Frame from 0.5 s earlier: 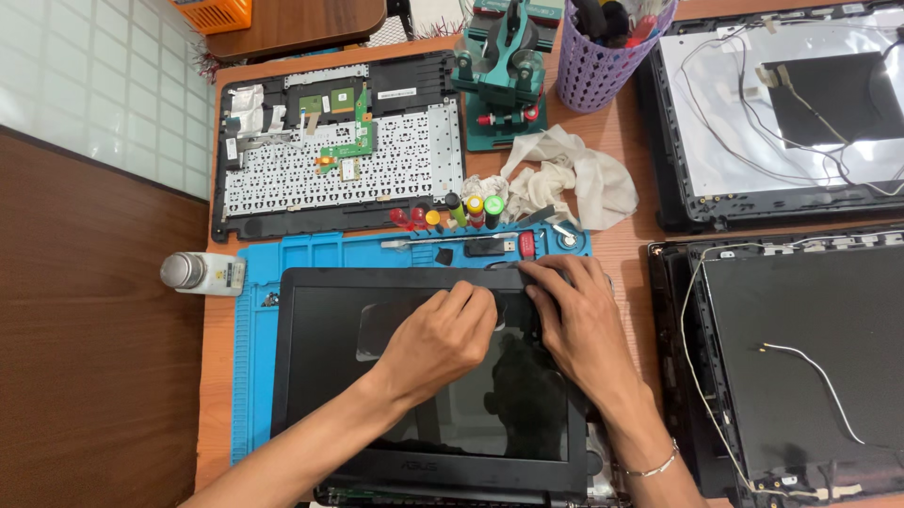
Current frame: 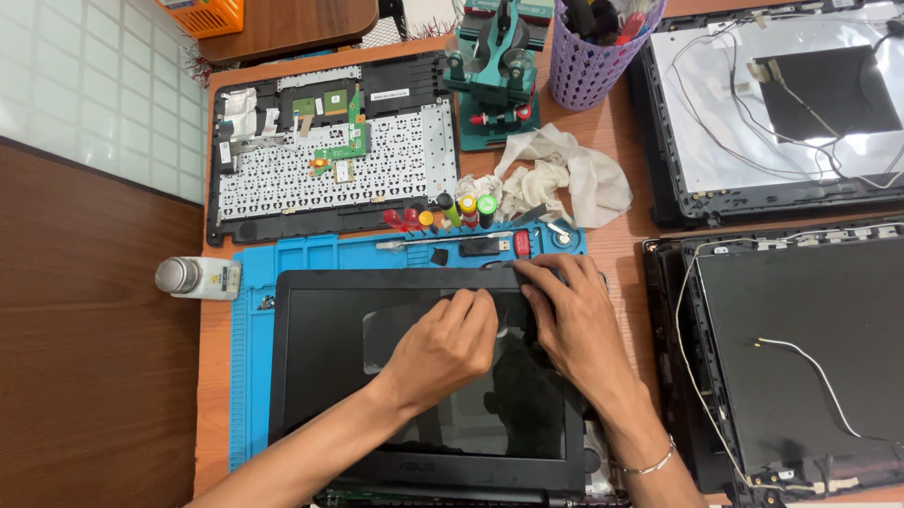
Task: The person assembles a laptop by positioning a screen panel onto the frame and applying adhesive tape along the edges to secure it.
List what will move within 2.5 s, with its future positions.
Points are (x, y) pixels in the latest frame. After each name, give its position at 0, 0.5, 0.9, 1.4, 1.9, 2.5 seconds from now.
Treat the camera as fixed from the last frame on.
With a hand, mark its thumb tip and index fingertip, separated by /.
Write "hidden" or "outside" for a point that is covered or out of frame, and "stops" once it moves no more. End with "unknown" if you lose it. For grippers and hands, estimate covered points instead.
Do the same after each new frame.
black laptop screen panel with bezel: (427, 378) (426, 380) (427, 380) (426, 381) (421, 384) (404, 385)
clear plastic sheet: (431, 334) (433, 336) (404, 332) (378, 335) (357, 322) (326, 326)
left hand: (471, 324)/(473, 304) (472, 326)/(473, 311) (434, 321)/(437, 309) (413, 327)/(415, 308) (388, 332)/(391, 323) (349, 329)/(355, 303)
right hand: (528, 291)/(518, 266) (528, 291)/(518, 264) (528, 291)/(518, 265) (526, 293)/(519, 270) (524, 297)/(515, 274) (465, 322)/(459, 281)

